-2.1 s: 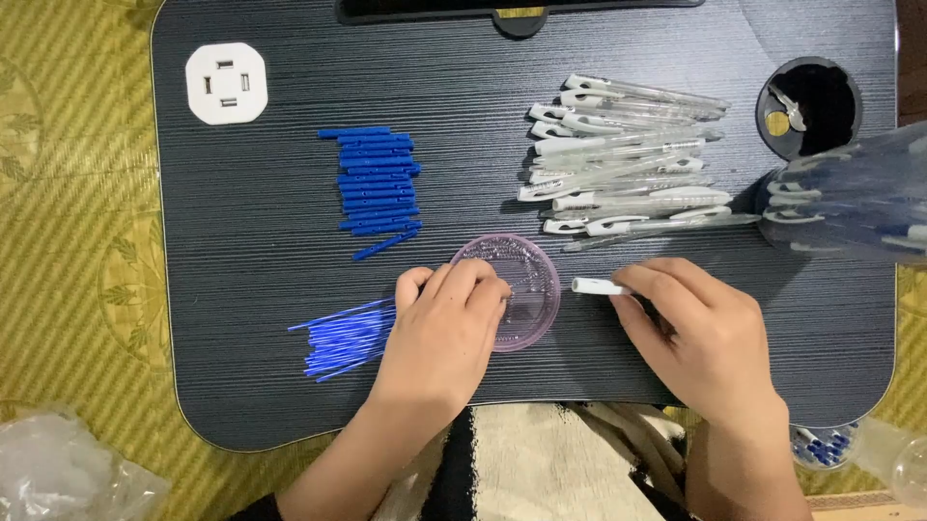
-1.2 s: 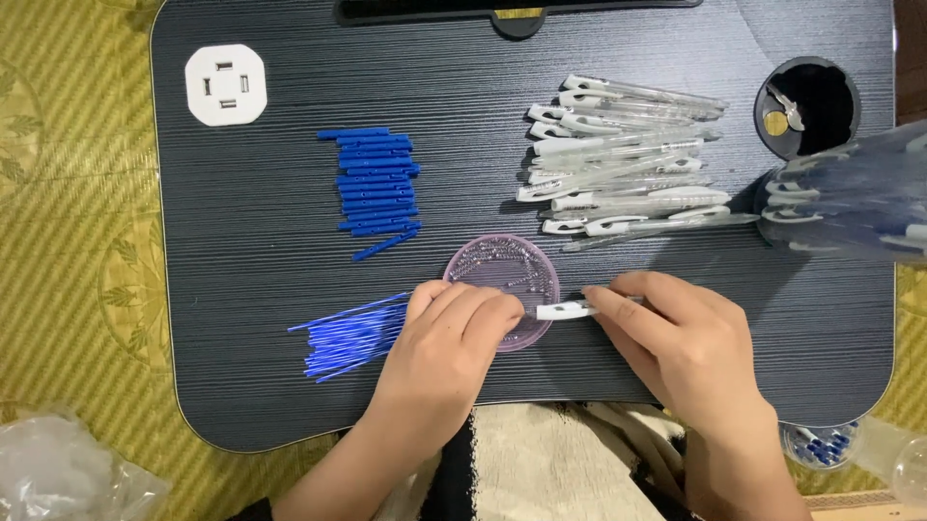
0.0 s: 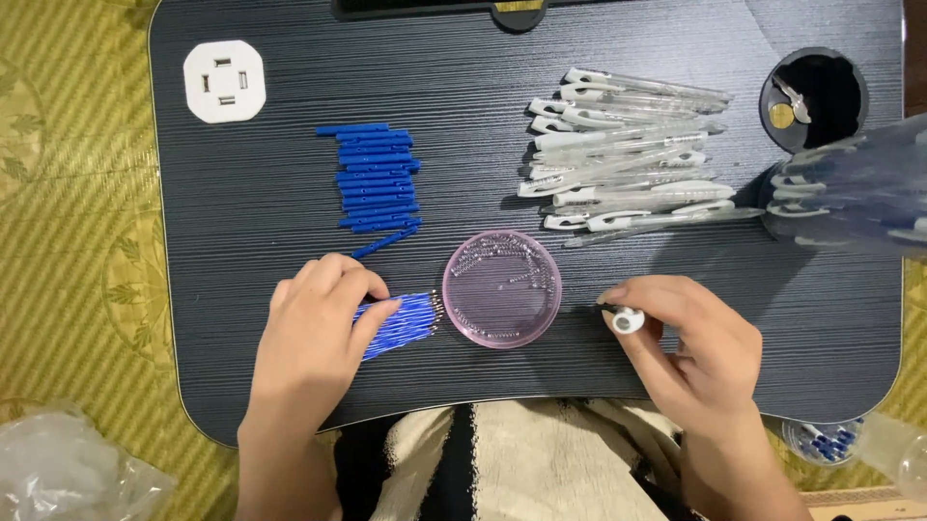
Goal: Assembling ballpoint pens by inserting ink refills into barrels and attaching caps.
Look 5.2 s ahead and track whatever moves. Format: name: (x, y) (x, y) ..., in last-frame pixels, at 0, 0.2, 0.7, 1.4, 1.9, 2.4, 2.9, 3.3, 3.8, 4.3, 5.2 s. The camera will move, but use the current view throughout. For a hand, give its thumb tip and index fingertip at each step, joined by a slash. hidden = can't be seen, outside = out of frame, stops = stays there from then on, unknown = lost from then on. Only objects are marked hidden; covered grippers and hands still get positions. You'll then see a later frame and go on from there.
clear pen barrel with white clip: (614, 313) (611, 314) (589, 313) (580, 323) (578, 329) (645, 312) (624, 307) (614, 308) (605, 309) (585, 359) (557, 364)
thin blue ink refill: hidden (378, 299) (427, 330) (496, 338) (579, 329) (670, 320) hidden hidden hidden hidden hidden
blue plastic pen plunger: (384, 242) (384, 242) (384, 242) (384, 242) (384, 242) (384, 242) (389, 254) (474, 297) (498, 317) (502, 355) (504, 353)
left hand: (392, 300)/(383, 302) (389, 297)/(382, 300) (460, 328)/(446, 330) (468, 342)/(474, 360) (467, 346)/(491, 365) (451, 316)/(471, 326) (376, 268)/(367, 263) (436, 314)/(443, 306) (449, 322)/(465, 326) (480, 365)/(474, 348) (499, 357)/(489, 353)
right hand: (616, 309)/(614, 301) (621, 313)/(613, 303) (576, 312)/(561, 298) (578, 314)/(549, 308) (577, 331)/(548, 315) (626, 313)/(629, 306) (611, 305)/(616, 296) (589, 306)/(582, 287) (583, 310)/(568, 294) (572, 368)/(537, 343) (539, 372)/(516, 349)

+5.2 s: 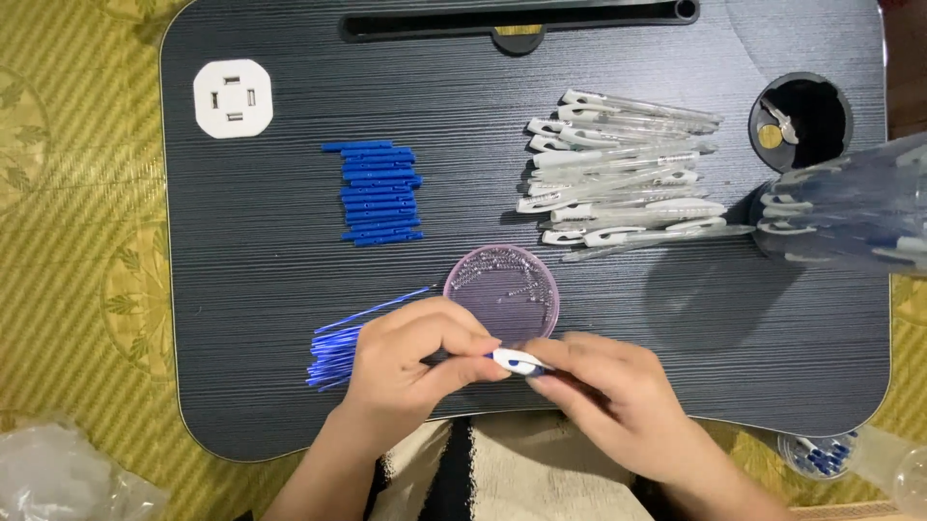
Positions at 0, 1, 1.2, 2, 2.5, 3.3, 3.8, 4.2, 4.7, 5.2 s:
clear pen barrel with white clip: (669, 234) (669, 234) (669, 234) (665, 271) (648, 281) (602, 308) stops
left hand: (501, 365)/(491, 361) (482, 371)/(491, 340) (476, 368)/(485, 341) (490, 314)/(489, 307) (500, 309)/(502, 311) (523, 340)/(517, 307) (529, 341)/(509, 333) (526, 345)/(513, 303) (514, 345)/(531, 298) (518, 343)/(528, 301)

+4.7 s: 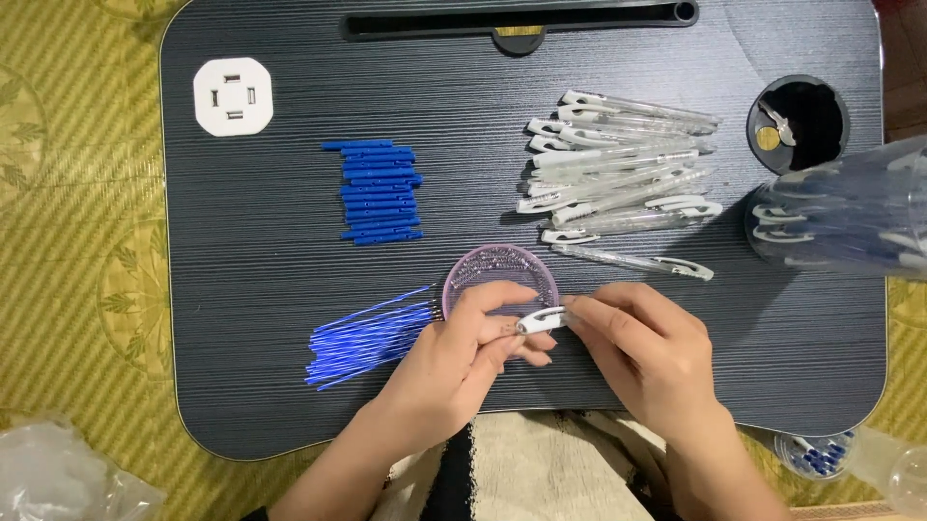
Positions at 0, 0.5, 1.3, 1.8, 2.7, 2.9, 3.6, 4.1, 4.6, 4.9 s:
clear pen barrel with white clip: (597, 311) (596, 308) (625, 297) (605, 307) (646, 316) (620, 318) (571, 318) (605, 309) stops
thin blue ink refill: hidden hidden hidden hidden (387, 310) (379, 308) (498, 337) (611, 315) (608, 316) hidden
blue plastic pen plunger: (388, 239) (388, 239) (388, 239) (388, 239) (388, 239) (388, 239) (388, 239) (388, 239) (399, 253) (431, 271)
left hand: (513, 344)/(530, 298) (516, 342)/(526, 300) (529, 339)/(505, 335) (504, 326)/(511, 313) (399, 311)/(388, 313) (397, 310)/(387, 312) (487, 382)/(474, 326) (370, 260)/(356, 244) (376, 269)/(367, 266) (400, 275)/(398, 270)
right hand: (581, 315)/(573, 304) (584, 305)/(575, 302) (602, 299)/(600, 282) (590, 310)/(582, 296) (630, 311)/(638, 299) (610, 310)/(614, 301) (565, 319)/(560, 306) (603, 309)/(603, 300) (602, 313)/(602, 305) (598, 311)/(601, 307)

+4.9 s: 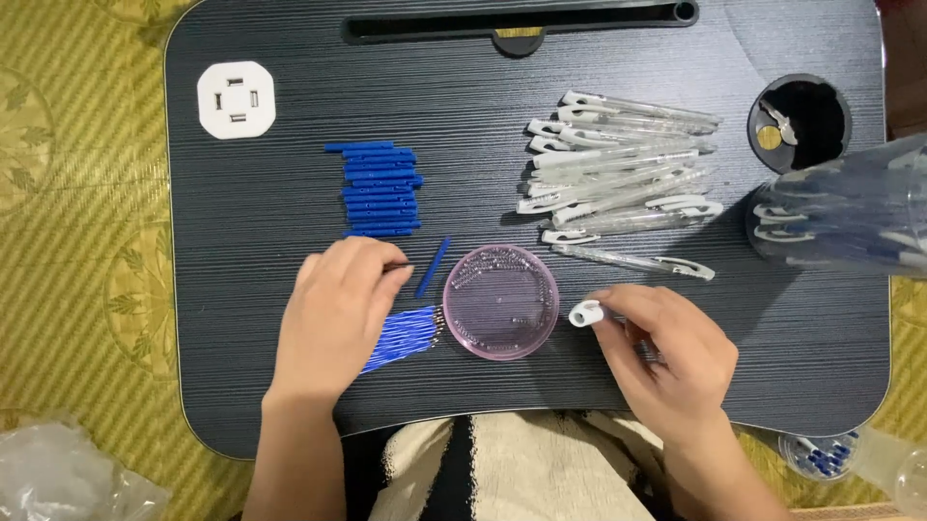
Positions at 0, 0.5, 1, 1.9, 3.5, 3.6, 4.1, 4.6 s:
clear pen barrel with white clip: (601, 310) (598, 308) (606, 302) (572, 379) hidden hidden hidden hidden
clear pen barrel with white clip: (633, 260) (633, 260) (633, 260) (633, 260) (633, 260) (633, 260) (713, 291) (639, 303)
blue plastic pen plunger: (433, 268) (415, 261) (501, 317) (510, 375) hidden hidden hidden hidden
left hand: (402, 272)/(400, 267) (406, 273)/(396, 266) (456, 321)/(473, 316) (496, 387)/(484, 368) (480, 354)/(494, 371) (479, 346)/(489, 362) (516, 312)/(504, 317) (526, 326)/(513, 330)
right hand: (599, 307)/(602, 303) (595, 306)/(599, 300) (594, 297)/(592, 286) (554, 382)/(527, 363) (774, 274)/(766, 276) (656, 273)/(663, 252) (699, 281)/(689, 288) (646, 293)/(637, 300)

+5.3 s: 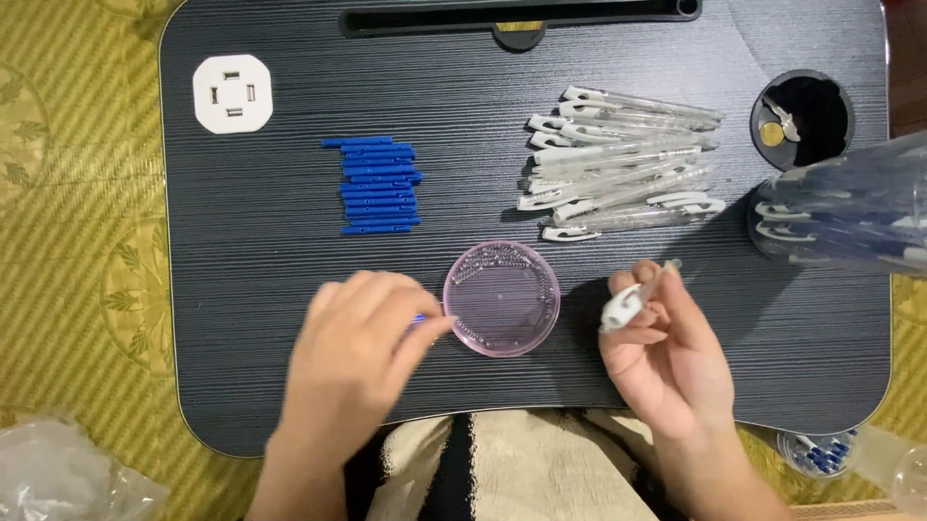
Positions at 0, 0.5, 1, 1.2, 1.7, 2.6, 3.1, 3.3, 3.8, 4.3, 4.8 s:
clear pen barrel with white clip: (647, 289) (639, 286) (606, 306) (613, 308) (646, 302) (629, 292) (620, 285) (625, 291) (597, 316) (558, 399) (611, 343)
thin blue ink refill: hidden (373, 320) (452, 339) (469, 341) (478, 336) (631, 291) (627, 283) (636, 291) (606, 315) (558, 399) (622, 340)
blue plastic pen plunger: (377, 230) (377, 230) (377, 230) (377, 230) (377, 230) (378, 237) (431, 279) (475, 310) (496, 336) (476, 349) (503, 370)
left hand: (450, 322)/(437, 318) (403, 317)/(390, 323) (472, 338)/(454, 348) (488, 339)/(473, 349) (487, 336)/(474, 345) (357, 254)/(341, 240) (398, 304)/(400, 282) (434, 328)/(439, 318) (465, 347)/(469, 340) (457, 321)/(460, 346) (490, 380)/(487, 369)
right hand: (665, 274)/(649, 279) (661, 272)/(649, 274) (611, 298)/(602, 307) (622, 301)/(613, 311) (652, 293)/(645, 304) (647, 280)/(636, 283) (638, 276)/(631, 282) (640, 283)/(630, 290) (601, 312)/(594, 325) (562, 419)/(553, 404) (669, 336)/(639, 317)

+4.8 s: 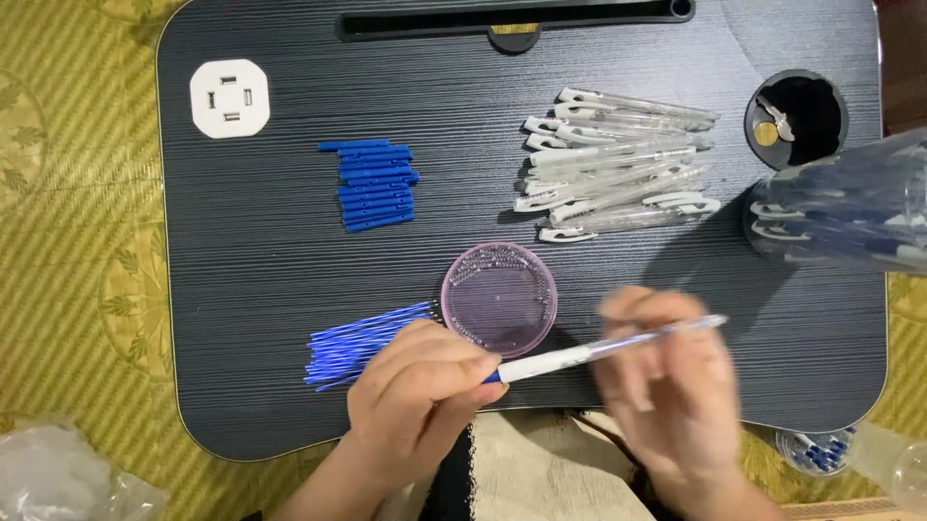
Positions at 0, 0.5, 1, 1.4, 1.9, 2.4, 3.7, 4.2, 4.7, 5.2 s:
clear pen barrel with white clip: hidden hidden hidden (643, 250) (679, 281) (707, 329) (644, 288) (615, 300) (608, 302) (629, 279)
clear pen barrel with white clip: hidden hidden hidden (622, 261) (623, 231) stops
thin blue ink refill: hidden hidden hidden hidden hidden hidden (377, 323) (416, 326) (455, 326) (624, 283)
left hand: (491, 384)/(488, 373) (494, 376)/(498, 365) (487, 368)/(497, 365) (481, 353)/(487, 351) (460, 292)/(464, 282) (497, 321)/(504, 325) (398, 320)/(390, 326) (432, 328)/(421, 338) (461, 327)/(450, 330) (370, 262)/(371, 268)

